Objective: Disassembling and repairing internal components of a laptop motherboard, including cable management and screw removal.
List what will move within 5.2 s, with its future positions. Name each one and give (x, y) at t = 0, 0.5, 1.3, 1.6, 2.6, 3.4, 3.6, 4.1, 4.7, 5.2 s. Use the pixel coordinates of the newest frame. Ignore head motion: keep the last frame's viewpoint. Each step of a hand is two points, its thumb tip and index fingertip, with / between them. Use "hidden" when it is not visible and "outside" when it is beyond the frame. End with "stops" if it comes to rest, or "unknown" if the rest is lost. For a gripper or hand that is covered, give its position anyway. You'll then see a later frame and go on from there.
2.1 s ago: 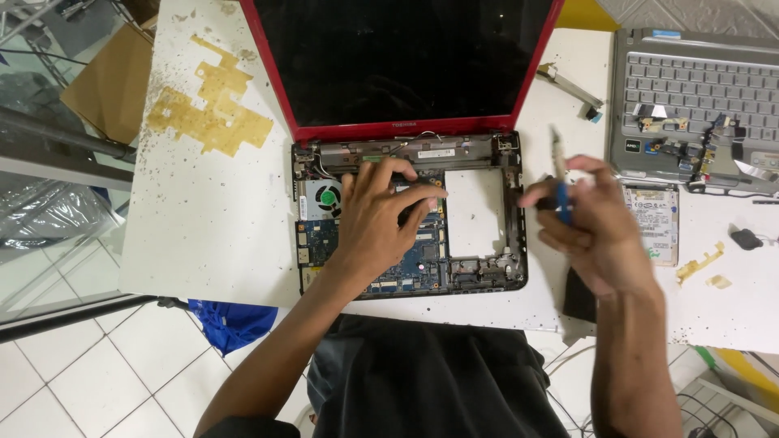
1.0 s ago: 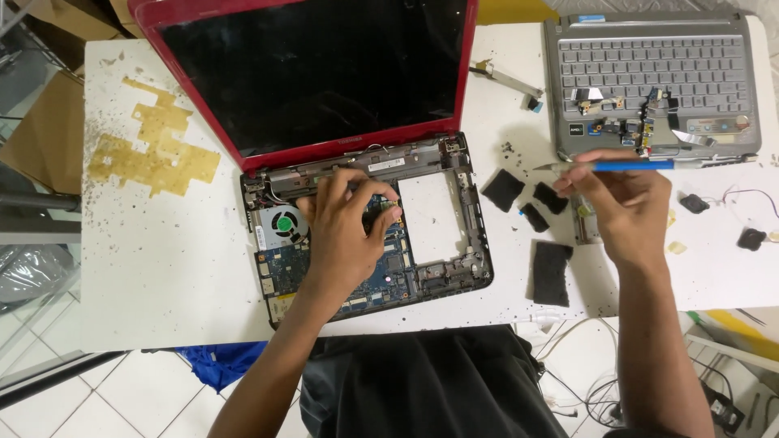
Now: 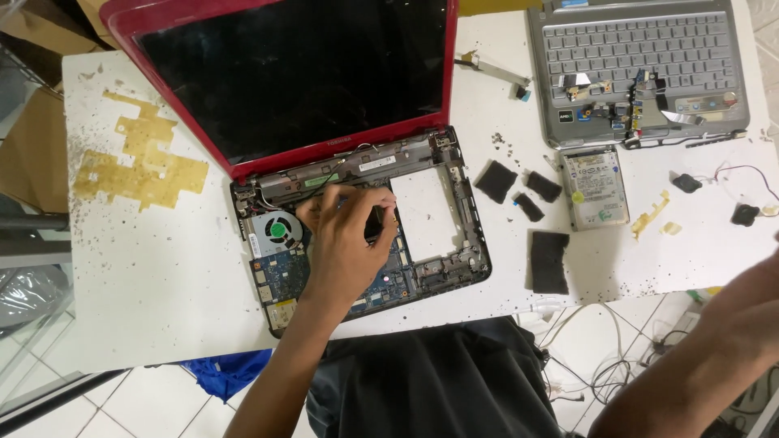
blue-handled precision screwdriver: hidden hidden (756, 261) (777, 270) (645, 199) (585, 163) (591, 153) (551, 140) (554, 133) (537, 131)
left hand: (387, 213)/(391, 209) (396, 212)/(396, 206) (400, 214)/(400, 209) (397, 218)/(398, 214) (397, 215)/(401, 214) (400, 212)/(415, 217) (398, 212)/(413, 215) (386, 214)/(402, 211) stops

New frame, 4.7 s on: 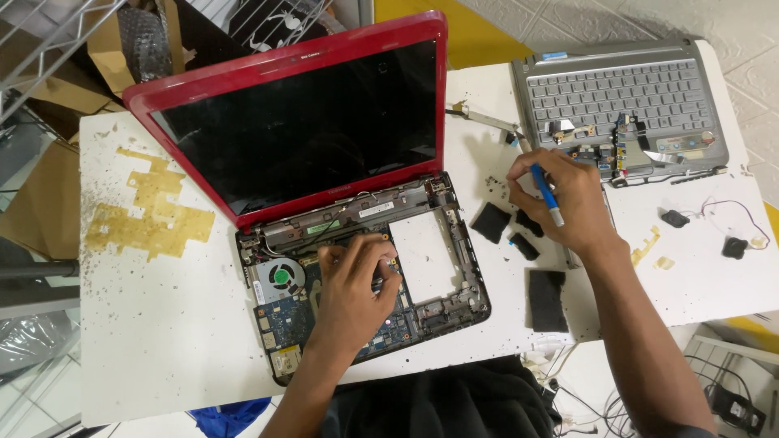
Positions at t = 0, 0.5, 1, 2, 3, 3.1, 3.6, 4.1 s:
blue-handled precision screwdriver: (540, 183) (525, 180) (512, 224) (584, 201) (417, 266) (417, 272) (427, 266) (415, 269)
left hand: (382, 264)/(396, 262) (381, 264)/(395, 261) (371, 265)/(384, 259) (379, 268)/(383, 259) (347, 262)/(364, 260) (350, 262)/(366, 262) (371, 291)/(377, 276) (364, 299)/(371, 279)
right hand: (504, 185)/(510, 177) (492, 185)/(495, 174) (474, 241)/(484, 223) (533, 196)/(556, 188) (389, 277)/(386, 262) (390, 280)/(388, 268) (391, 285)/(396, 265) (383, 286)/(380, 268)

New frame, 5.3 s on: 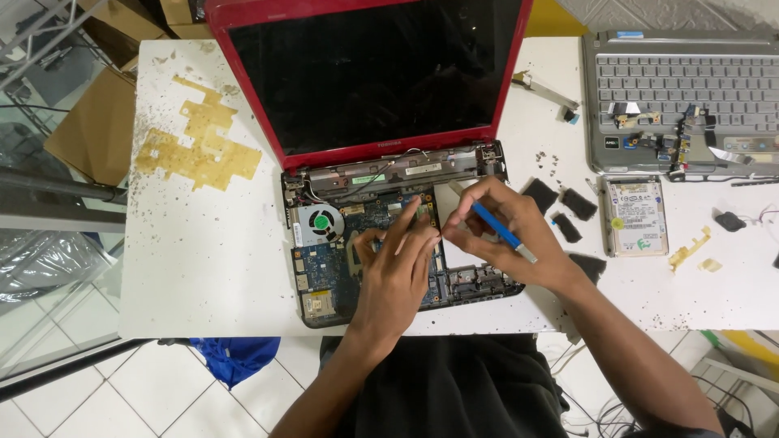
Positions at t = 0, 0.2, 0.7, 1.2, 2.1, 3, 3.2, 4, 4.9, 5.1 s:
blue-handled precision screwdriver: (492, 221) (530, 227) (477, 244) (463, 237) (453, 233) (514, 246) (493, 272) (477, 270) (472, 265) (471, 265)
left hand: (434, 240)/(437, 236) (433, 239)/(434, 236) (431, 239)/(433, 236) (425, 238)/(422, 232) (420, 243)/(426, 227) stops
right hand: (449, 240)/(457, 217) (485, 205)/(469, 211) (438, 238)/(440, 233) (434, 221)/(436, 223) (439, 230)/(443, 226) (479, 234)/(482, 205) (462, 253)/(460, 247) (454, 252)/(451, 249) stops

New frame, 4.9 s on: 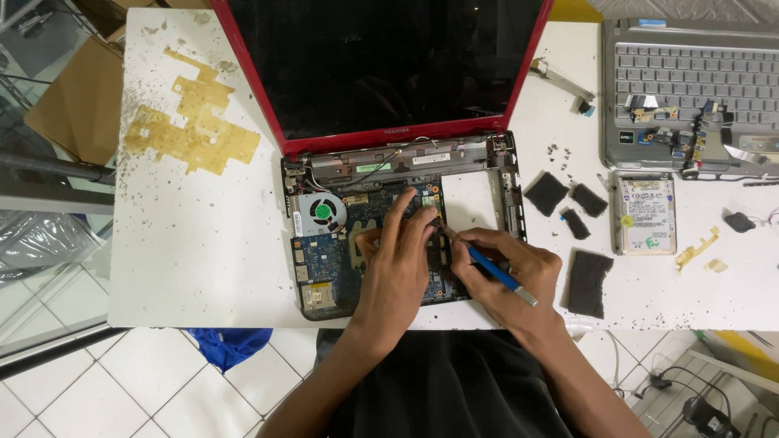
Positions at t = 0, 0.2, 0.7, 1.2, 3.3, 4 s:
blue-handled precision screwdriver: (483, 263) (483, 263) (485, 254) (496, 240) (502, 247) (495, 252)
right hand: (460, 243)/(462, 240) (461, 244)/(462, 240) (459, 234)/(462, 233) (458, 224)/(460, 229) (465, 232)/(465, 235) (449, 231)/(443, 232)

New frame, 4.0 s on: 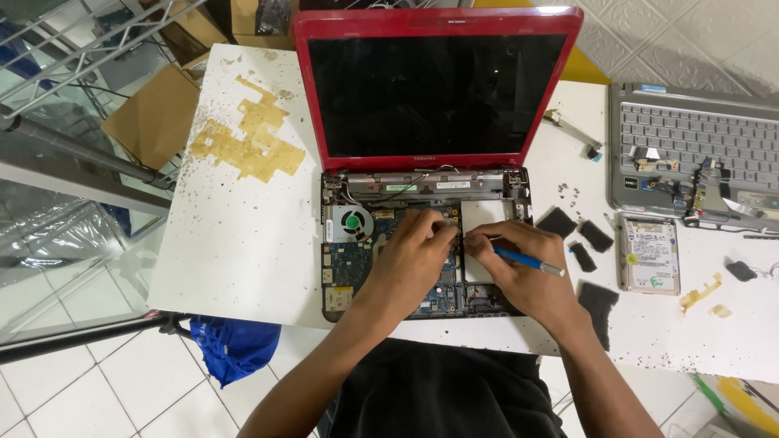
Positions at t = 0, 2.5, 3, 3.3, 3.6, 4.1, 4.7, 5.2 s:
blue-handled precision screwdriver: (511, 255) (485, 227) (509, 222) (509, 223) (509, 239) (492, 223) (481, 214) (474, 222)
left hand: (448, 244)/(452, 235) outside unknown
right hand: (472, 234)/(466, 236) (472, 235)/(464, 225) (473, 203)/(472, 209) (470, 210)/(473, 214) (469, 224)/(474, 228) (485, 235)/(482, 226) (497, 232)/(497, 211) (545, 215)/(484, 214)

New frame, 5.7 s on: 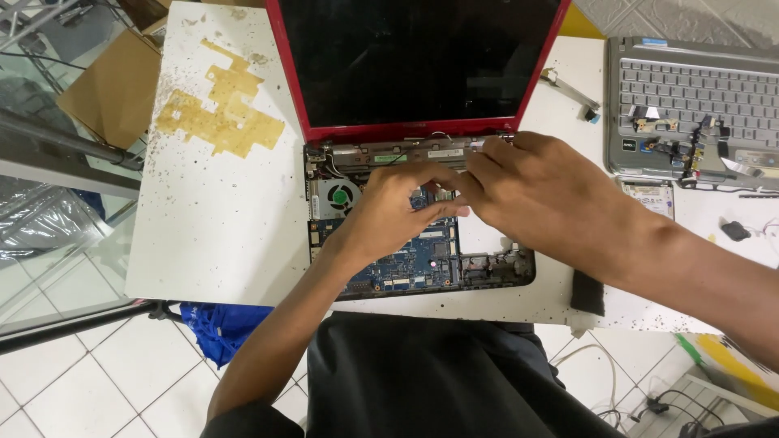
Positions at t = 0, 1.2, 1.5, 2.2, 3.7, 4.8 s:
blue-handled precision screwdriver: (460, 185) (447, 182) (446, 182) (443, 183) (668, 182) (721, 234)
left hand: (468, 213)/(463, 190) (402, 217)/(434, 206) (400, 217)/(431, 208) (394, 214)/(442, 201) (487, 174)/(517, 168) (592, 133)/(574, 150)
right hand: (502, 171)/(466, 170) (505, 195)/(454, 195) (507, 193)/(458, 185) (487, 193)/(488, 217) (661, 190)/(658, 166) (711, 232)/(716, 222)

